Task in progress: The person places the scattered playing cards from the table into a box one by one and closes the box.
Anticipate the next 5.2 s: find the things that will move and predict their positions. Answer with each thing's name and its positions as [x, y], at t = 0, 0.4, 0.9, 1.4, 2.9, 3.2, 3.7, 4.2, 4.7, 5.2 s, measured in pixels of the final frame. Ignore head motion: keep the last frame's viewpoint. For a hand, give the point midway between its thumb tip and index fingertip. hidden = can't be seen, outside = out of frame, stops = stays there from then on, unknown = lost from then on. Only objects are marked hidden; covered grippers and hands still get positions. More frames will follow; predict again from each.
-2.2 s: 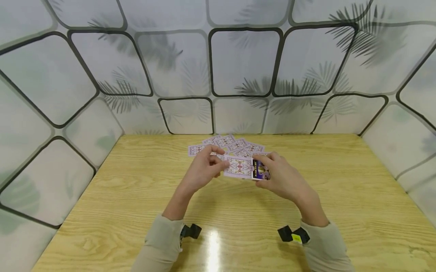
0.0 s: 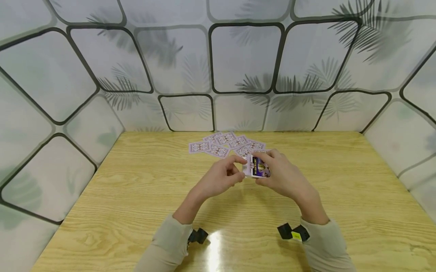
pink patterned playing card: [199, 147] [199, 147] [199, 147] [199, 147] [195, 156] [194, 160] [196, 164] [202, 171] [210, 175] [215, 163]
left hand: [246, 169] [248, 171] [249, 171] [220, 152] [188, 159] [188, 165] [191, 167] [196, 170] [205, 169] [209, 158]

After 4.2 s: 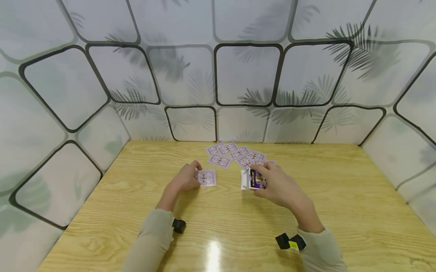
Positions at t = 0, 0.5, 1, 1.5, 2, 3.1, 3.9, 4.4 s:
pink patterned playing card: [205, 178] [213, 182] [219, 170] [228, 170] [232, 174] [235, 175] [241, 174] [244, 175]
left hand: [199, 177] [208, 177] [212, 166] [219, 165] [224, 169] [226, 167] [227, 166] [231, 168]

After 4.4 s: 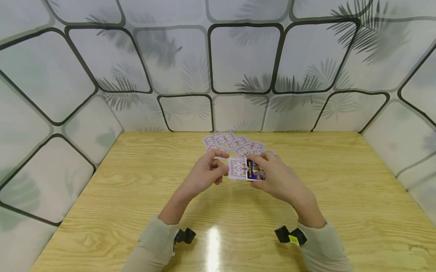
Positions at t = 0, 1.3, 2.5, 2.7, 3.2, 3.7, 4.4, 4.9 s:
purple playing card box: [256, 170] [252, 172] [248, 176] [250, 174] [253, 173] stops
pink patterned playing card: [220, 149] [220, 149] [220, 149] [220, 149] [220, 149] [219, 152] [215, 170] [214, 180]
left hand: [228, 161] [233, 164] [233, 165] [228, 160] [218, 158] [217, 154] [213, 165] [212, 175]
right hand: [249, 170] [244, 172] [240, 175] [243, 174] [245, 173] stops

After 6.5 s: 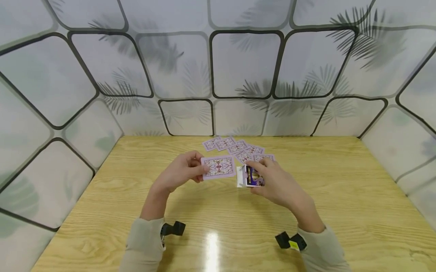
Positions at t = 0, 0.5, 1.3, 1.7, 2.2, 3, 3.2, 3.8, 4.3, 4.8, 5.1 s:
pink patterned playing card: [219, 168] [227, 171] [229, 172] [230, 172] [231, 172] [233, 171] [234, 172] [237, 172] [239, 173] [237, 176] [236, 177]
left hand: [208, 168] [215, 169] [217, 168] [218, 168] [219, 169] [219, 163] [220, 163] [224, 165] [227, 167] [231, 166] [232, 166]

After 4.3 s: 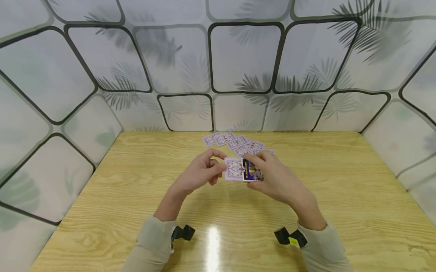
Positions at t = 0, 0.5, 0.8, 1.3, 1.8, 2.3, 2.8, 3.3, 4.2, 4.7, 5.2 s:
purple playing card box: [253, 170] [250, 172] [249, 173] [247, 174] [252, 170] [265, 161] [268, 155] [268, 158] [263, 161] stops
pink patterned playing card: [211, 140] [211, 140] [211, 140] [211, 140] [211, 140] [211, 140] [211, 140] [210, 140] [207, 153] [206, 155] [195, 154]
pink patterned playing card: [225, 138] [225, 138] [225, 138] [225, 138] [225, 138] [225, 138] [225, 138] [225, 138] [220, 154] stops
left hand: [226, 163] [230, 161] [231, 162] [231, 164] [230, 159] [231, 166] [234, 172] [211, 151] [203, 157] [204, 158] [190, 153]
right hand: [245, 170] [241, 172] [240, 173] [238, 174] [244, 170] [257, 161] [259, 153] [260, 157] [256, 160] stops

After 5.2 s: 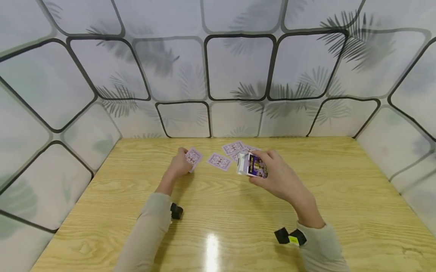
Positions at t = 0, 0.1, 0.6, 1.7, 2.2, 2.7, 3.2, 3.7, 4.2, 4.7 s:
pink patterned playing card: [192, 159] [192, 161] [202, 155] [224, 162] [224, 165] [227, 166] [227, 166] [232, 167] stops
left hand: [188, 159] [187, 159] [194, 151] [213, 155] [215, 157] [217, 157] [216, 155] [221, 159] stops
right hand: [251, 165] [251, 165] [249, 166] [245, 169] stops

